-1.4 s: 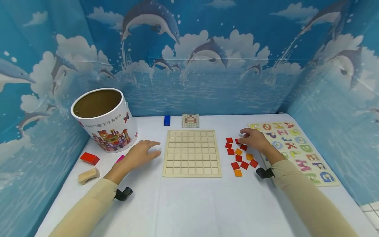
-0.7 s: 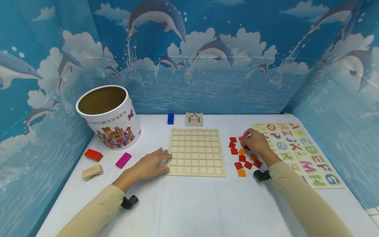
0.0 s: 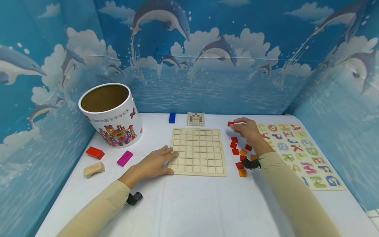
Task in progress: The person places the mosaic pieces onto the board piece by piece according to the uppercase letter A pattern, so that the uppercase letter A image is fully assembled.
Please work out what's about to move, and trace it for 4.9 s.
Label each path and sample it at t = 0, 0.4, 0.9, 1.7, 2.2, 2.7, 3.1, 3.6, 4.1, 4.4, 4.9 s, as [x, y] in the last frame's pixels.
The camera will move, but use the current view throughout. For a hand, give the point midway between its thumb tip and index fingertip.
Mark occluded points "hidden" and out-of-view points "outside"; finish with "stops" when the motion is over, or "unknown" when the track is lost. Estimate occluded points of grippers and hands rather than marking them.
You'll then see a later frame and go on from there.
red square mosaic tile: [231, 123] [200, 128] [196, 132] stops
red square mosaic tile: [235, 140] [235, 140] [235, 140] [235, 140] [234, 139] [229, 133] [204, 135] stops
right hand: [238, 123] [207, 128] [203, 132] [243, 137] [241, 139] [235, 135] [210, 136] [209, 137] [219, 132] [252, 137] [254, 148]

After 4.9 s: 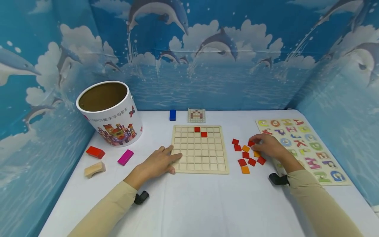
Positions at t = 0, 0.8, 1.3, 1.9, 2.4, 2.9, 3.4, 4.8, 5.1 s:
red square mosaic tile: [251, 143] [252, 137] [227, 132] [211, 139] stops
red square mosaic tile: [235, 142] [235, 142] [235, 142] [235, 142] [235, 142] [235, 142] [235, 141] [219, 138] [213, 144]
right hand: [256, 144] [254, 138] [231, 132] [216, 140] [217, 139] [244, 134] [237, 141] [225, 139] [219, 146]

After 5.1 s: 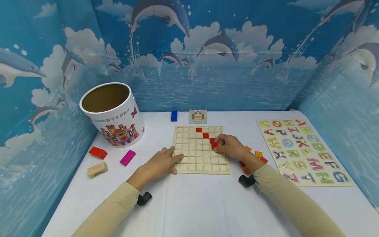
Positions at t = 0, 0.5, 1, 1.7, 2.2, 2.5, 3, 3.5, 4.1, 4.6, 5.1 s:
red square mosaic tile: [238, 148] [238, 148] [238, 148] [237, 148] [238, 147] [239, 144] [223, 145] [216, 152] stops
right hand: [220, 146] [219, 146] [251, 141] [240, 149] [241, 148] [240, 145] [227, 146] [222, 152] [238, 143] [268, 157] [266, 162]

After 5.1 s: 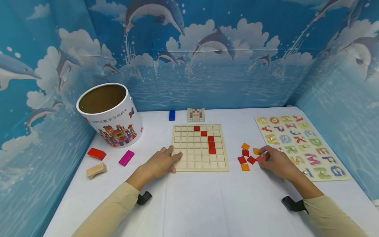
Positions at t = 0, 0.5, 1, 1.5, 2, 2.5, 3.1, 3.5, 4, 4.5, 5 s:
red square mosaic tile: [260, 159] [259, 158] [249, 138] [200, 120] [191, 133] stops
red square mosaic tile: [251, 160] [251, 160] [251, 160] [251, 160] [251, 160] [251, 160] [251, 160] [251, 160] [250, 159] [252, 158] [233, 144]
right hand: [264, 159] [263, 160] [252, 136] [206, 120] [196, 133] [200, 127] [246, 141] [254, 157] [254, 162] [253, 160] [238, 144]

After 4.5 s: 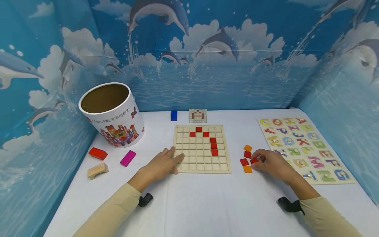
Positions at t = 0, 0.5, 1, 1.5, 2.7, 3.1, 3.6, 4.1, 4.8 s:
red square mosaic tile: [255, 160] [236, 145] [200, 136] [187, 139] stops
right hand: [256, 162] [240, 145] [205, 136] [192, 139] [246, 150] [256, 156] [254, 157] [254, 158] [254, 155]

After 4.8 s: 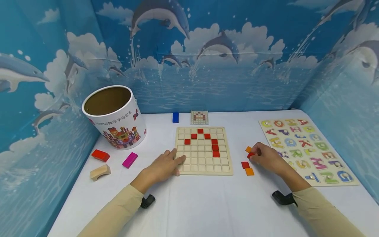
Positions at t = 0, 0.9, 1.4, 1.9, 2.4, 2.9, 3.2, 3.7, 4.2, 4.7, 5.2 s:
red square mosaic tile: [251, 155] [196, 140] [187, 147] stops
red square mosaic tile: [245, 165] [245, 165] [245, 165] [245, 165] [245, 165] [246, 163] [243, 162] [243, 162] [218, 151] [191, 152] [187, 153]
right hand: [255, 156] [202, 141] [194, 148] [222, 141] [248, 160] [249, 165] [249, 165] [245, 163] [222, 147] [197, 153] [194, 154]

